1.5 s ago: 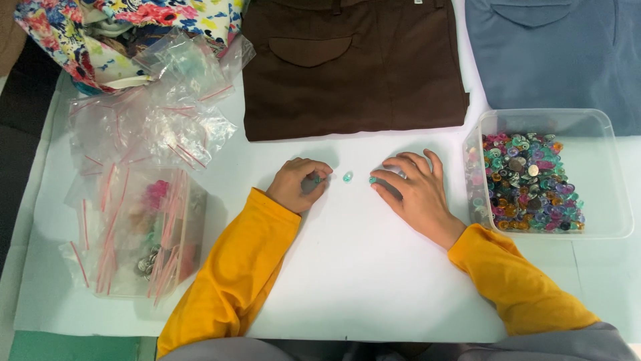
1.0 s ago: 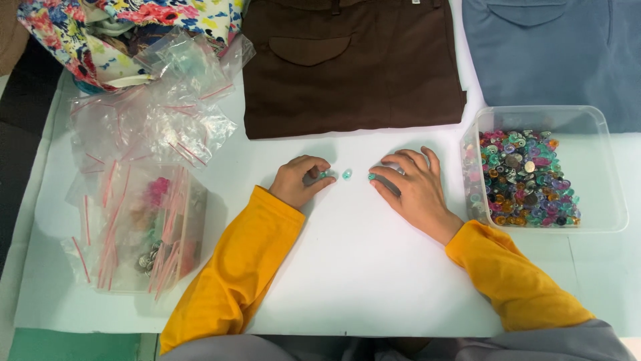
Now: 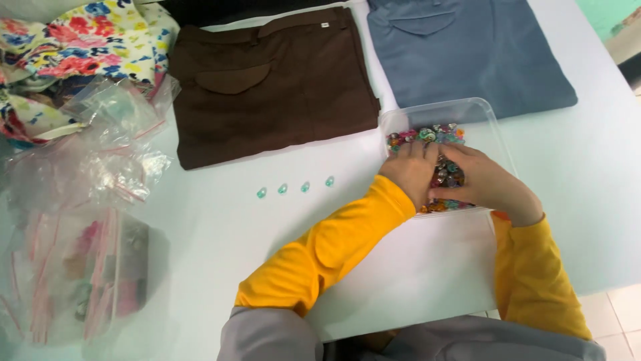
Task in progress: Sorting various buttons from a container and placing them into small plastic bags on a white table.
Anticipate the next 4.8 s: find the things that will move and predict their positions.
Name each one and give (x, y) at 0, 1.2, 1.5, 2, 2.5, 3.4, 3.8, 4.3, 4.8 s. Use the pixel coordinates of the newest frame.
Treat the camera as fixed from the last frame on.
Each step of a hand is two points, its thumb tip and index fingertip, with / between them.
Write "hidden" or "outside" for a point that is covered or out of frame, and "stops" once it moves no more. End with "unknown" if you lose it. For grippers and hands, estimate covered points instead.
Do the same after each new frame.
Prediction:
translucent teal button: hidden hidden hidden hidden hidden (421, 146) (316, 171) (228, 206) (260, 221)
translucent teal button: hidden hidden hidden hidden hidden (433, 143) (321, 168) (245, 190) (290, 180)
left hand: (428, 198)/(431, 151) (431, 148)/(442, 141) (436, 159)/(442, 139) (434, 162)/(445, 119) (418, 168)/(414, 168) (424, 157)/(424, 135) (318, 180)/(312, 168) (230, 212)/(228, 201) (257, 225)/(256, 218)
right hand: (431, 196)/(427, 160) (477, 157)/(453, 138) (460, 163)/(448, 143) (455, 166)/(450, 153) (443, 175)/(431, 163) (432, 149)/(432, 134) (315, 177)/(313, 165) (242, 190)/(236, 192) (285, 180)/(282, 180)

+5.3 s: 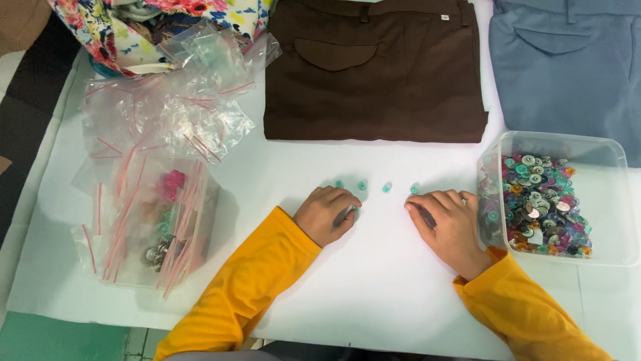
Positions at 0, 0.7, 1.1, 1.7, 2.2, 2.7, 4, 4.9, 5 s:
translucent teal button: (355, 209) (384, 204) stops
translucent teal button: hidden hidden hidden hidden hidden hidden hidden (547, 193) (532, 209)
translucent teal button: hidden hidden hidden hidden hidden hidden (588, 191) (580, 209) (563, 213)
left hand: (352, 212)/(358, 205) (381, 207)/(389, 200) (377, 209)/(385, 197) (516, 232)/(539, 194) (489, 180)/(487, 187) (516, 179)/(502, 202) (551, 166)/(550, 169) (541, 203)/(562, 189) (527, 218)/(547, 207)
right hand: (408, 206)/(410, 201) (418, 201)/(417, 199) (433, 204)/(433, 192) (545, 220)/(546, 184) (529, 188)/(514, 169) (545, 200)/(537, 185) (598, 184)/(572, 207) (572, 215)/(557, 205) (551, 234)/(540, 230)

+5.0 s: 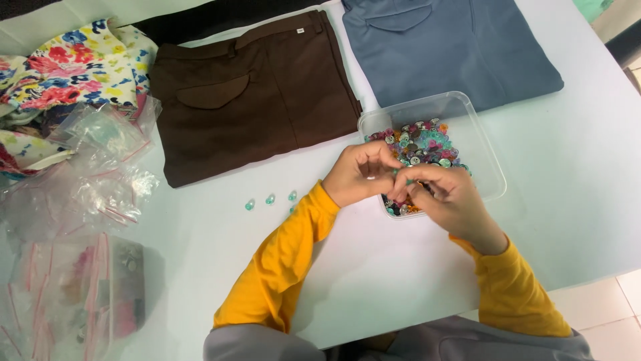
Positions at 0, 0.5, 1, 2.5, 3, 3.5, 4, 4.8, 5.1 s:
translucent teal button: (395, 172) (251, 229) (243, 226) (252, 220) stops
translucent teal button: (409, 169) (335, 212) (254, 230) (273, 214) stops
left hand: (395, 182)/(403, 167) (246, 237)/(251, 223) (237, 231)/(239, 221) (248, 229)/(245, 216) (247, 228)/(246, 216) (263, 240)/(253, 232) (332, 234)/(332, 224) (394, 174)/(387, 169) (394, 161)/(401, 144)
right hand: (407, 190)/(393, 190) (334, 215)/(317, 225) (249, 237)/(244, 234) (266, 220)/(264, 214) (271, 219)/(263, 215) (282, 224)/(270, 214) (342, 227)/(331, 219) (412, 160)/(406, 155) (424, 168)/(418, 158)

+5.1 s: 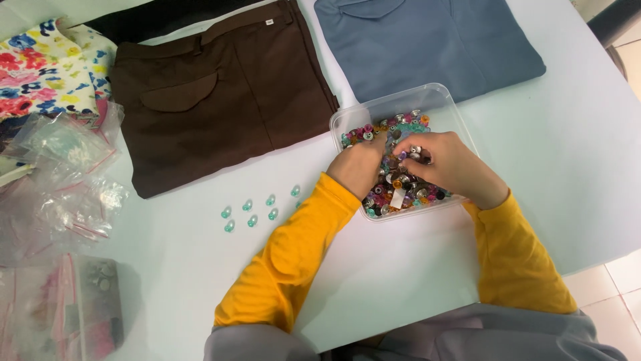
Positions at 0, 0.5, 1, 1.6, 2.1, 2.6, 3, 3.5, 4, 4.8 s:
left hand: (375, 158)/(381, 140) (372, 158)/(385, 126) (385, 162)/(387, 163) (378, 166)/(378, 170) (390, 156)/(394, 143) (377, 164)/(384, 165) (378, 158)/(378, 163) (391, 153)/(392, 142) (394, 150)/(393, 136) (386, 148)/(390, 133)
right hand: (405, 166)/(398, 156) (411, 145)/(401, 125) (403, 161)/(386, 147) (404, 164)/(401, 153) (406, 152)/(399, 142) (412, 151)/(396, 140) (403, 171)/(390, 151) (415, 150)/(405, 139) (407, 160)/(400, 142) (413, 136)/(415, 121)

